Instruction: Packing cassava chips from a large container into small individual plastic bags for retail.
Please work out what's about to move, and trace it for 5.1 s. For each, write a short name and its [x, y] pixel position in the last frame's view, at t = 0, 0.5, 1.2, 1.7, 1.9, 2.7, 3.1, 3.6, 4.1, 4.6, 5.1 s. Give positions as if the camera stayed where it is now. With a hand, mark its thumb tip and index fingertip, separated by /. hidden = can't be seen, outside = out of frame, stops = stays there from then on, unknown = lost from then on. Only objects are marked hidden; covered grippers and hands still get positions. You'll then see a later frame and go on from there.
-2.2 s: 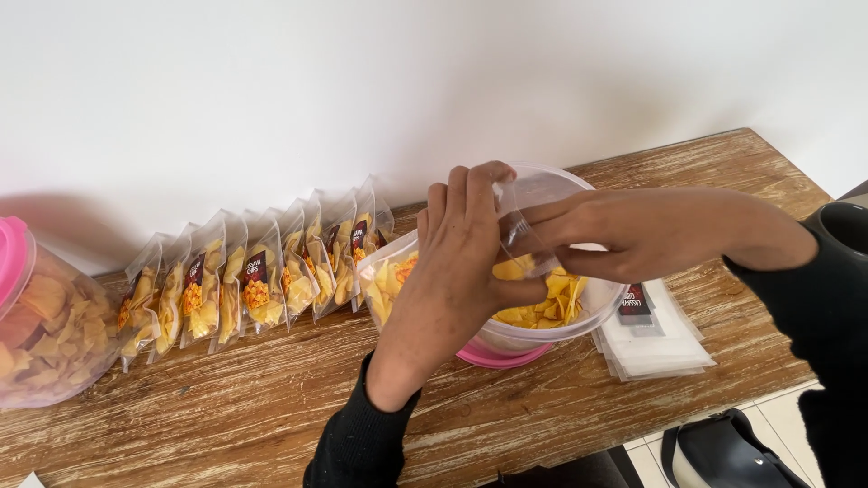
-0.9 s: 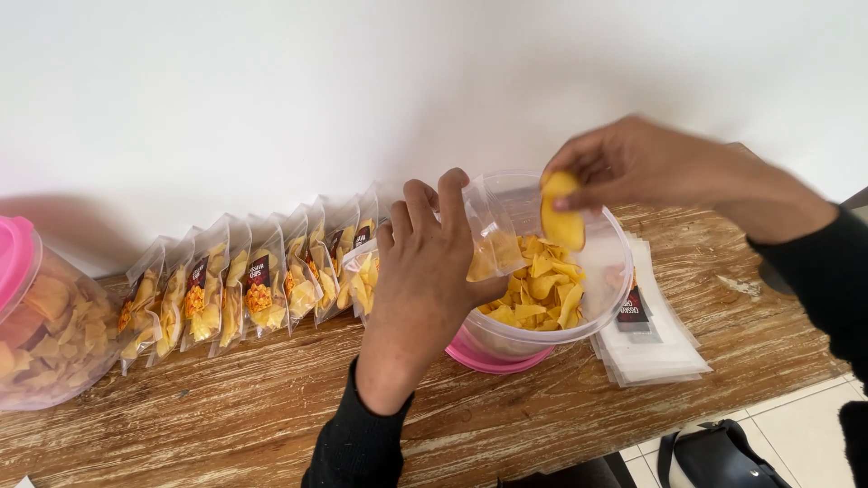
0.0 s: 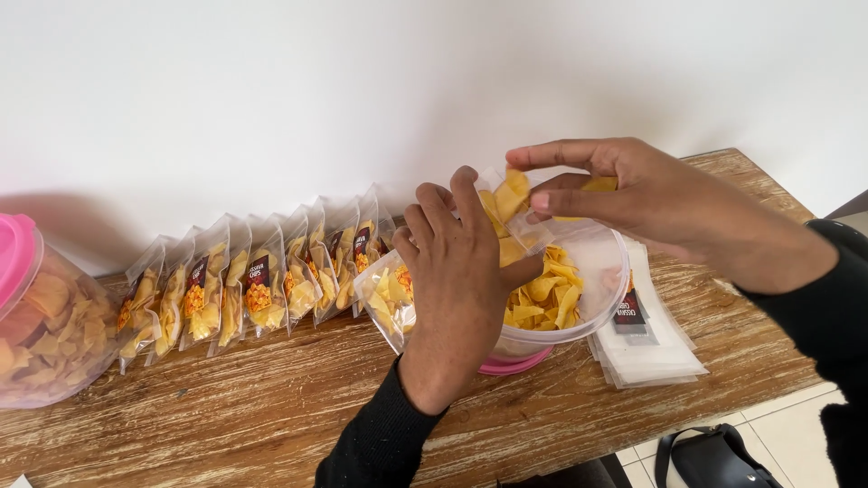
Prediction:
clear labelled plastic chip bag: [407, 275] [432, 265] [407, 258] [413, 266] [412, 268] [438, 256] [431, 269] [443, 270] [439, 260] [468, 250] [406, 265]
handful of yellow cassava chips: [515, 197] [503, 242] hidden hidden hidden hidden hidden hidden hidden hidden hidden
handful of yellow cassava chips: hidden hidden hidden [534, 230] [546, 177] [488, 231] hidden hidden hidden hidden hidden
handful of yellow cassava chips: hidden hidden hidden hidden hidden hidden [569, 188] [531, 197] [511, 209] [497, 219] hidden
left hand: [546, 262]/[466, 179] [546, 268]/[485, 183] [492, 264]/[442, 181] [516, 279]/[465, 190] [521, 280]/[474, 180] [522, 270]/[459, 181] [527, 285]/[475, 189] [541, 277]/[485, 184] [530, 269]/[476, 173] [539, 275]/[486, 178] [457, 240]/[467, 165]
right hand: [533, 206]/[505, 167] [542, 211]/[508, 183] [554, 252]/[517, 233] [546, 227]/[534, 227] [564, 185]/[543, 174] [576, 294]/[536, 287] [575, 177]/[559, 184] [526, 189]/[512, 203] [510, 208]/[492, 200] [538, 206]/[488, 195] [607, 159]/[554, 120]

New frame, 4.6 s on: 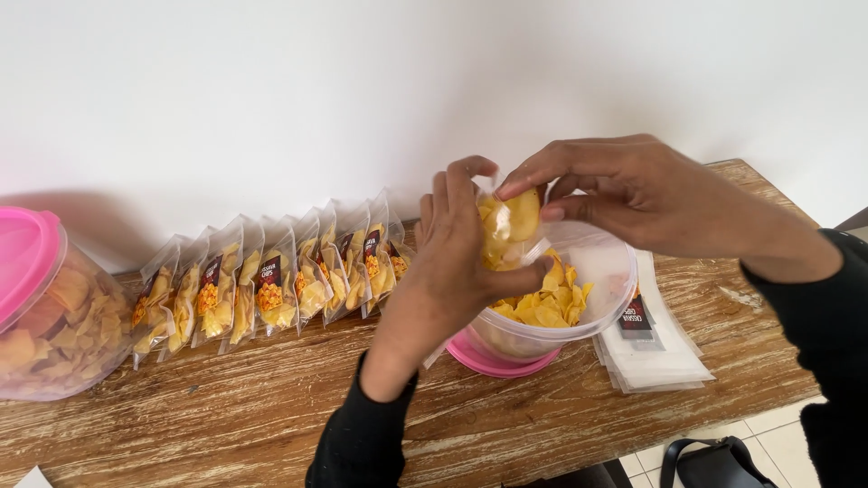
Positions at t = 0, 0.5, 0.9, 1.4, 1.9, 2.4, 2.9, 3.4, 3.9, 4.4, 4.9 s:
clear labelled plastic chip bag: [481, 251] [423, 264] [452, 347] [416, 451] outside [436, 451] outside [475, 487] outside outside outside
left hand: [551, 275]/[500, 181] [475, 238]/[485, 168] [481, 386]/[470, 195] outside/[277, 405] [414, 472]/[398, 430] [421, 487]/[315, 413] [446, 482]/[431, 450] [451, 480]/[436, 447] [472, 479]/[467, 463] [414, 473]/[426, 462] [333, 383]/[285, 322]
right hand: [553, 207]/[504, 196] [619, 163]/[567, 126] [511, 320]/[506, 306] [453, 421]/[444, 425] [448, 446]/[420, 380] [496, 395]/[478, 389] [485, 455]/[470, 436] [497, 458]/[481, 428] [487, 475]/[480, 463] [503, 432]/[494, 433] outside/[388, 380]

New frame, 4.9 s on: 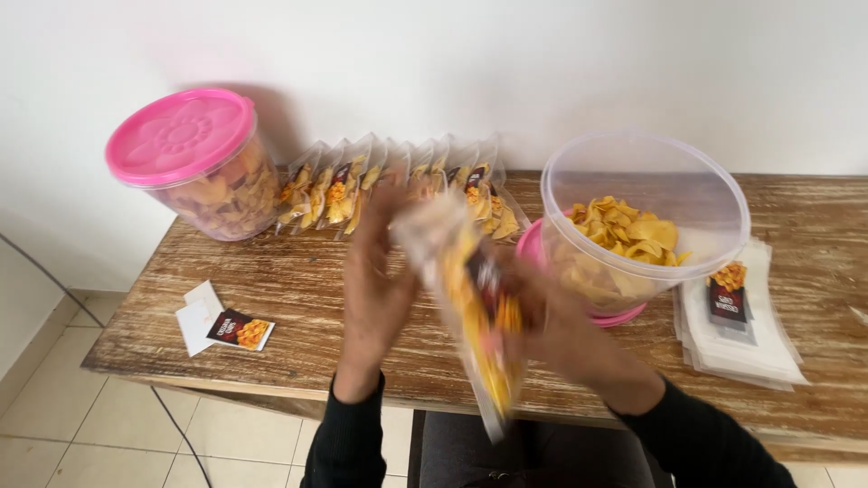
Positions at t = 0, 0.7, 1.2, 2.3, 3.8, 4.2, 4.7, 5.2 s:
clear labelled plastic chip bag: [468, 309] [308, 178] stops
clear labelled plastic chip bag: [734, 310] [734, 310] [734, 310] [812, 332] [712, 335] [664, 345] [588, 361] [630, 221]
left hand: [436, 251]/[415, 188] [300, 235]/[269, 212] [567, 318]/[584, 325] [774, 355]/[784, 329] [720, 410]/[727, 392] [640, 404]/[609, 429] [594, 401]/[574, 386] [728, 255]/[704, 196]
right hand: [500, 348]/[483, 253] [299, 182]/[331, 164] [581, 302]/[569, 303] [789, 382]/[798, 341] [689, 433]/[692, 388] [720, 399]/[710, 421] [661, 425]/[605, 424] [675, 281]/[693, 264]

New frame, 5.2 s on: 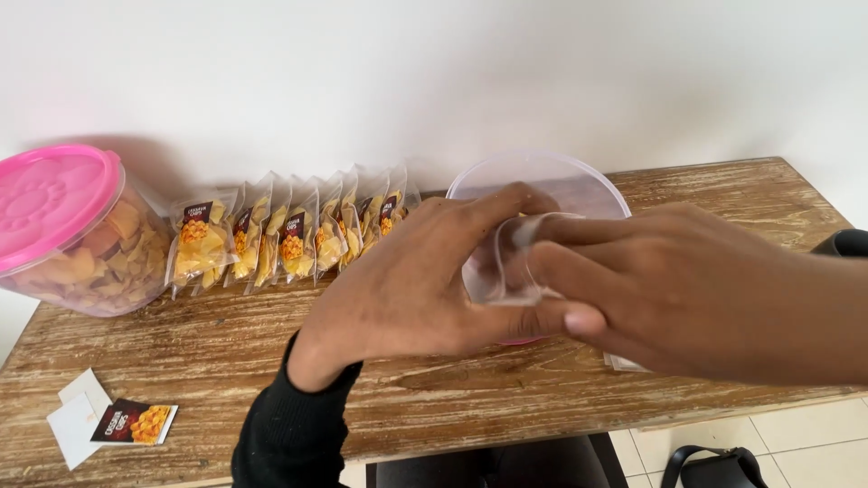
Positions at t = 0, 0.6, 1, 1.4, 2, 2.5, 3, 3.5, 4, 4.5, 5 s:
clear labelled plastic chip bag: [505, 264] [408, 191] [434, 192] [440, 204] [446, 220] [474, 187] [465, 192] [467, 198] [475, 202] [470, 194] [444, 182]
handful of yellow cassava chips: hidden hidden hidden [534, 214] [539, 181] [520, 142] hidden hidden hidden hidden hidden
handful of yellow cassava chips: hidden hidden hidden hidden hidden hidden hidden hidden [522, 164] [502, 144] [452, 178]
left hand: [564, 323]/[565, 234] [468, 152]/[447, 155] [479, 213]/[442, 140] [496, 245]/[465, 163] [539, 238]/[504, 146] [528, 199]/[473, 130] [508, 206]/[472, 157] [523, 222]/[472, 154] [540, 235]/[505, 144] [536, 214]/[478, 125] [497, 190]/[430, 120]
right hand: [555, 319]/[571, 297] [515, 292]/[461, 243] [513, 292]/[465, 260] [521, 228]/[522, 231] [541, 187]/[528, 184] [553, 106]/[545, 92] [492, 278]/[480, 266] [503, 231]/[502, 231] [541, 184]/[507, 175] [496, 117]/[513, 108] [487, 244]/[527, 229]

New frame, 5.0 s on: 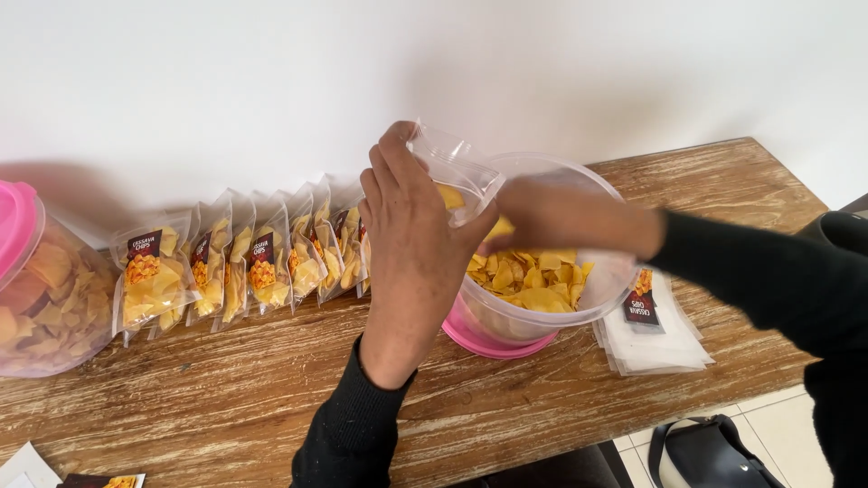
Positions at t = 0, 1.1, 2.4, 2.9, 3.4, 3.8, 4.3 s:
clear labelled plastic chip bag: [441, 203] [432, 231] [440, 237] [431, 257] [433, 259] [439, 257] [448, 256]
handful of yellow cassava chips: hidden hidden [508, 282] [588, 156] [558, 170] [547, 194] [540, 213]
left hand: [500, 208]/[420, 133] [540, 246]/[509, 139] [504, 246]/[472, 181] [526, 261]/[496, 169] [546, 243]/[497, 149] [553, 246]/[510, 154] [556, 250]/[522, 149]
right hand: [483, 257]/[524, 238] [499, 220]/[500, 224] [518, 303]/[459, 293] [599, 164]/[580, 130] [553, 167]/[585, 154] [568, 182]/[549, 202] [570, 199]/[520, 175]

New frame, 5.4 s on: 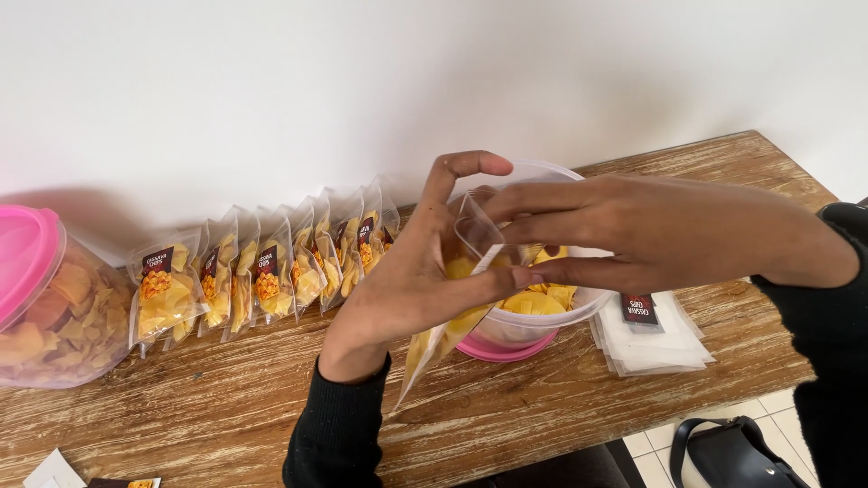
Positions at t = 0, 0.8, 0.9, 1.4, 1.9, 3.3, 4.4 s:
clear labelled plastic chip bag: [164, 287] [164, 287] [164, 287] [164, 287] [164, 287] [161, 277] [143, 287]
clear labelled plastic chip bag: [450, 291] [511, 374] [507, 384] [474, 442] outside [231, 241] [185, 286]
left hand: [529, 278]/[513, 178] [521, 378]/[466, 231] [504, 422]/[466, 300] [488, 432]/[468, 382] [473, 454]/[465, 436] [219, 310]/[205, 276] [304, 319]/[253, 302]
right hand: [542, 281]/[487, 265] [572, 335]/[560, 328] [559, 347]/[541, 342] [518, 408]/[492, 389] [505, 433]/[489, 405] [233, 231]/[270, 187] [291, 320]/[255, 304]

